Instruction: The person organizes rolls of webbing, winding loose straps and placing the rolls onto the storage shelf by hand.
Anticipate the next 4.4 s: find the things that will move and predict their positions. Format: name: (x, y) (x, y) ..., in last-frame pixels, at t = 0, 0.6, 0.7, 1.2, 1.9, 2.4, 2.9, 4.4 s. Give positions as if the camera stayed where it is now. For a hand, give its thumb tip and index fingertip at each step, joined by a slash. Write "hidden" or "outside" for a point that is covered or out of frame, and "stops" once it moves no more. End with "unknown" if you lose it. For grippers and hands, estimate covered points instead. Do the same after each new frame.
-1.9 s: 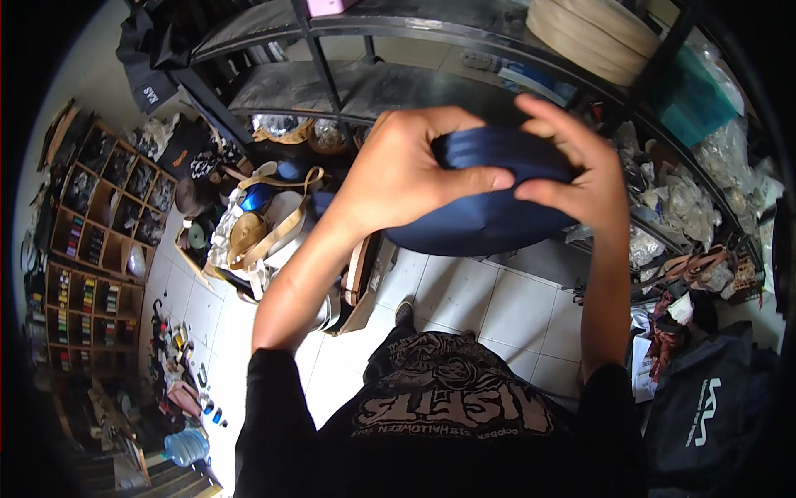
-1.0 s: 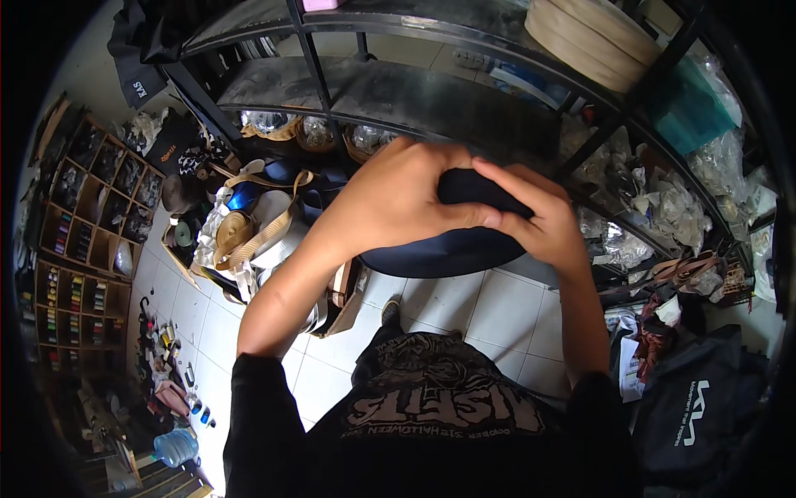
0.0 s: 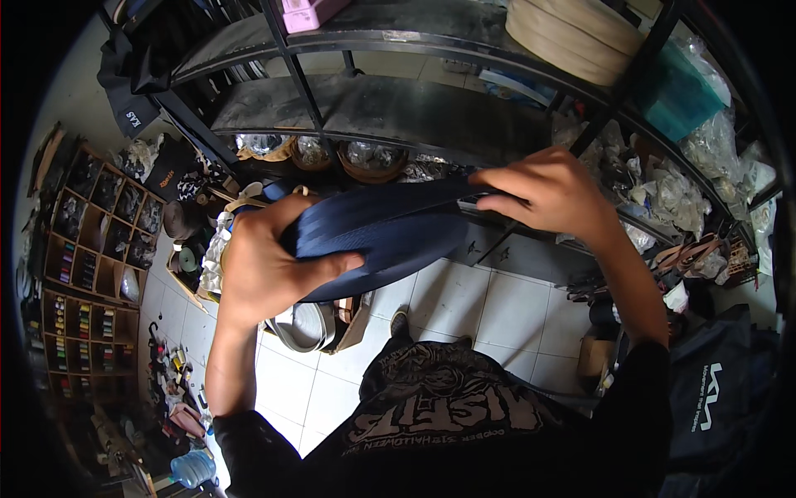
large navy blue webbing roll: (373, 243) (220, 229) (232, 238) (329, 262) (385, 215) (369, 157) (378, 225) (402, 93)
left hand: (350, 265)/(331, 223) (176, 254)/(152, 236) (191, 261)/(168, 241) (301, 293)/(284, 250) (327, 241)/(305, 181) (286, 180)/(276, 151) (323, 264)/(292, 194) (260, 128)/(271, 102)
right hand: (485, 215)/(480, 178) (622, 108)/(604, 75) (627, 121)/(610, 93) (639, 200)/(629, 181) (450, 260)/(452, 263) (417, 264)/(411, 251) (466, 296)/(449, 93) (580, 106)/(536, 60)

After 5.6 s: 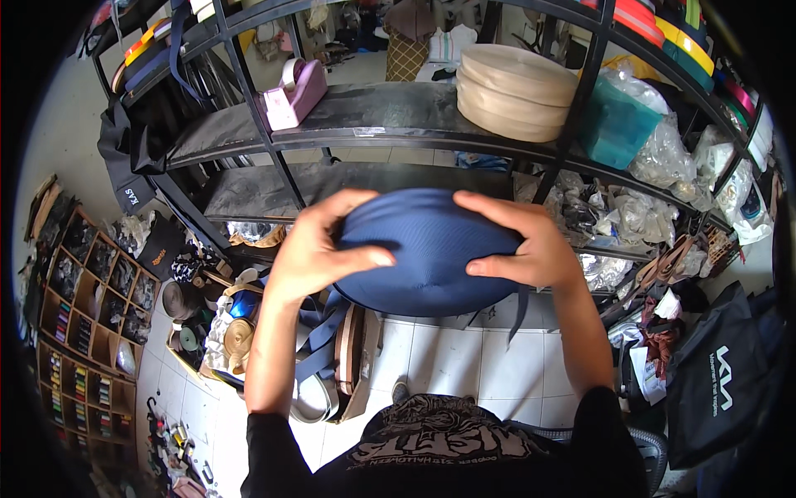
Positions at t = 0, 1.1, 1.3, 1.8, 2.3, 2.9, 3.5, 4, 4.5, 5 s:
large navy blue webbing roll: (427, 254) (407, 186) (395, 158) (408, 140) (470, 49) (503, 53) (532, 63) (518, 62) (522, 63) (514, 60)
left hand: (390, 256)/(378, 203) (298, 194)/(309, 171) (284, 170)/(300, 155) (313, 159)/(332, 143) (397, 41)/(425, 45) (452, 39)/(467, 46) (465, 40)/(479, 50) (457, 40)/(471, 48) (464, 43)/(474, 47) (459, 39)/(469, 53)
right hand: (474, 266)/(465, 191) (516, 187)/(533, 134) (509, 166)/(517, 127) (504, 153)/(507, 127) (544, 42)/(535, 46) (562, 50)/(560, 53) (561, 54)/(562, 63) (540, 52)/(566, 61) (536, 48)/(565, 62) (533, 43)/(557, 58)

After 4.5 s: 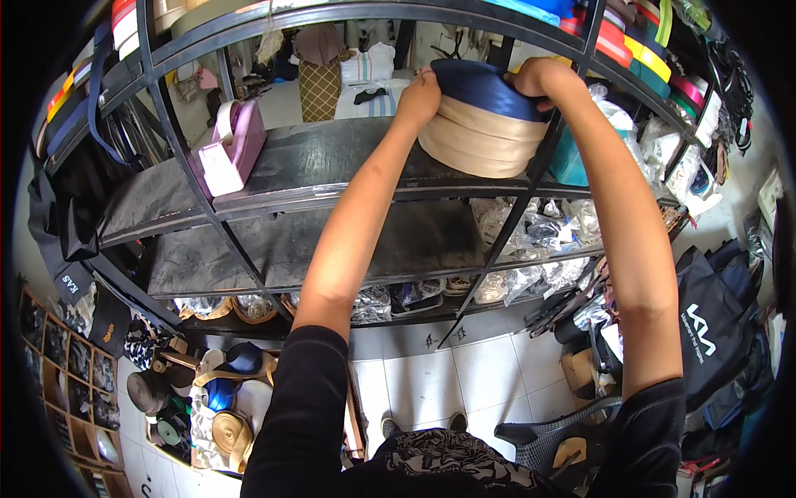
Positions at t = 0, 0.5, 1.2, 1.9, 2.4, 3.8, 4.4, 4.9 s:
small tan webbing roll: (230, 432) (230, 432) (230, 432) (230, 432) (230, 432) (237, 429) (204, 407) (278, 377)
left hand: (425, 71)/(432, 74) (420, 67)/(425, 81) (411, 163)/(407, 164) (275, 458)/(279, 454) (347, 438)/(337, 433) (230, 430)/(218, 430) (191, 405)/(183, 390) (262, 356)/(254, 331)
right hand: (504, 74)/(530, 85) (514, 74)/(533, 87) (473, 196)/(467, 180) (357, 391)/(335, 390) (354, 387)/(331, 391) (239, 413)/(241, 407) (213, 381)/(213, 372) (337, 327)/(319, 308)

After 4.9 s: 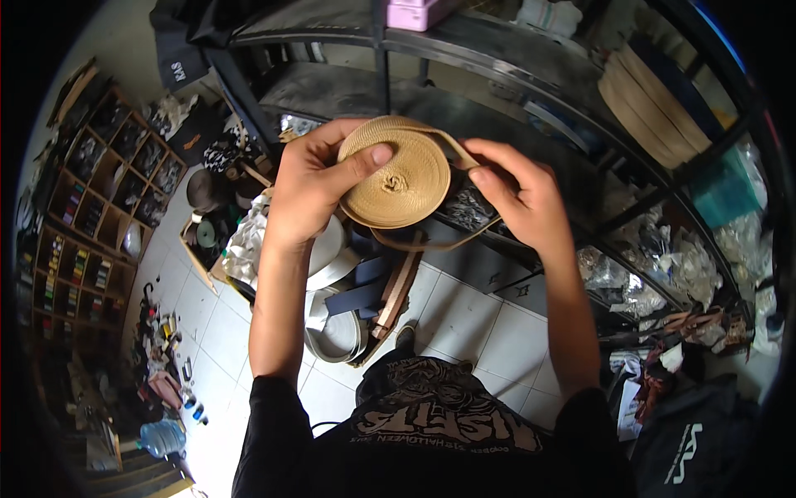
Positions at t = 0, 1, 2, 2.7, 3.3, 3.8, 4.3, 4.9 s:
small tan webbing roll: (394, 176) (567, 247) (564, 208) (562, 264) (579, 208) (569, 187) (562, 230) (575, 168)
left hand: (388, 151)/(388, 130) (537, 216)/(529, 178) (508, 163)/(516, 156) (558, 228)/(548, 213) (533, 133)/(534, 152) (496, 121)/(523, 134) (552, 183)/(544, 182) (490, 87)/(511, 106)
right hand: (473, 171)/(465, 146) (661, 216)/(647, 193) (585, 211)/(582, 186) (561, 238)/(559, 217) (572, 197)/(579, 162) (586, 181)/(585, 155) (563, 201)/(558, 176) (569, 171)/(585, 121)

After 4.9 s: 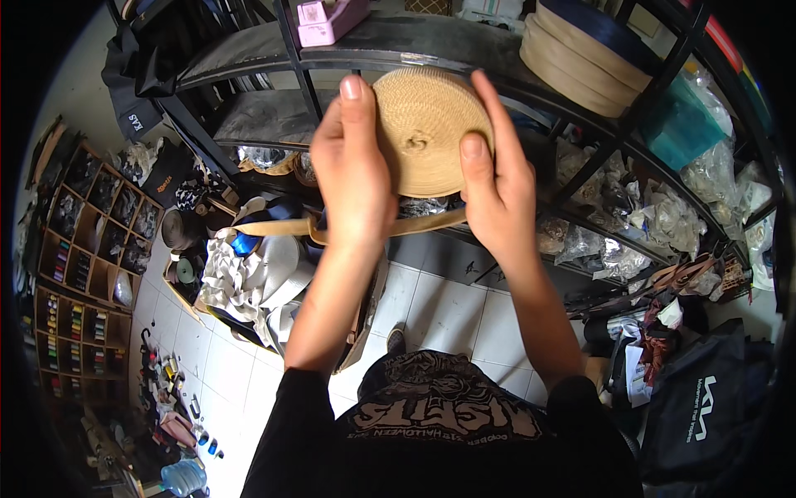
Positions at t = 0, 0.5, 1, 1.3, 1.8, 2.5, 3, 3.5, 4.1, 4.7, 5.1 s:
small tan webbing roll: (425, 134) (437, 177) (450, 209) (453, 206) (423, 147) (431, 215) (409, 139) (503, 62) (446, 36) (392, 41) (388, 47)
left hand: (352, 85)/(394, 94) (415, 121)/(429, 128) (482, 189)/(473, 167) (483, 180)/(469, 158) (375, 78)/(401, 85) (470, 183)/(456, 175) (343, 97)/(385, 108) (332, 219)/(327, 200) (195, 253)/(195, 255) (130, 171)/(139, 169) (83, 102)/(96, 106)
right hand: (455, 141)/(473, 86) (451, 170)/(472, 90) (454, 211)/(473, 103) (458, 220)/(482, 83) (477, 196)/(514, 79) (436, 213)/(451, 117) (414, 142)/(449, 95) (548, 68)/(518, 73) (471, 46)/(436, 63) (479, 46)/(424, 57) (505, 57)/(472, 66)

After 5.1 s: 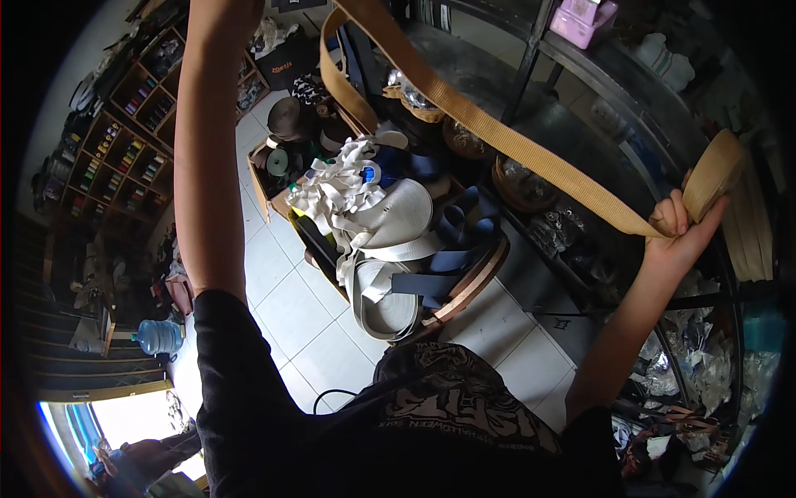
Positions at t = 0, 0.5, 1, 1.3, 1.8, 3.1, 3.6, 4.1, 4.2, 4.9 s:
small tan webbing roll: (713, 173) (760, 307) (683, 332) (681, 338) (702, 297) (665, 320) (652, 334) (660, 343) (659, 340) (680, 275)
left hand: outside (590, 194)/(630, 173) (712, 333)/(713, 298) (711, 338)/(705, 317) (724, 233)/(716, 243) (674, 276)/(673, 260) (682, 316)/(675, 297) (691, 327)/(688, 306) (690, 324)/(688, 302) (708, 214)/(694, 208)
right hand: (721, 196)/(697, 182) (760, 319)/(756, 290) (682, 338)/(700, 306) (676, 346)/(696, 316) (711, 320)/(728, 292) (680, 329)/(702, 305) (677, 333)/(691, 315) (683, 331)/(694, 312) (684, 330)/(695, 310) (694, 301)/(719, 269)

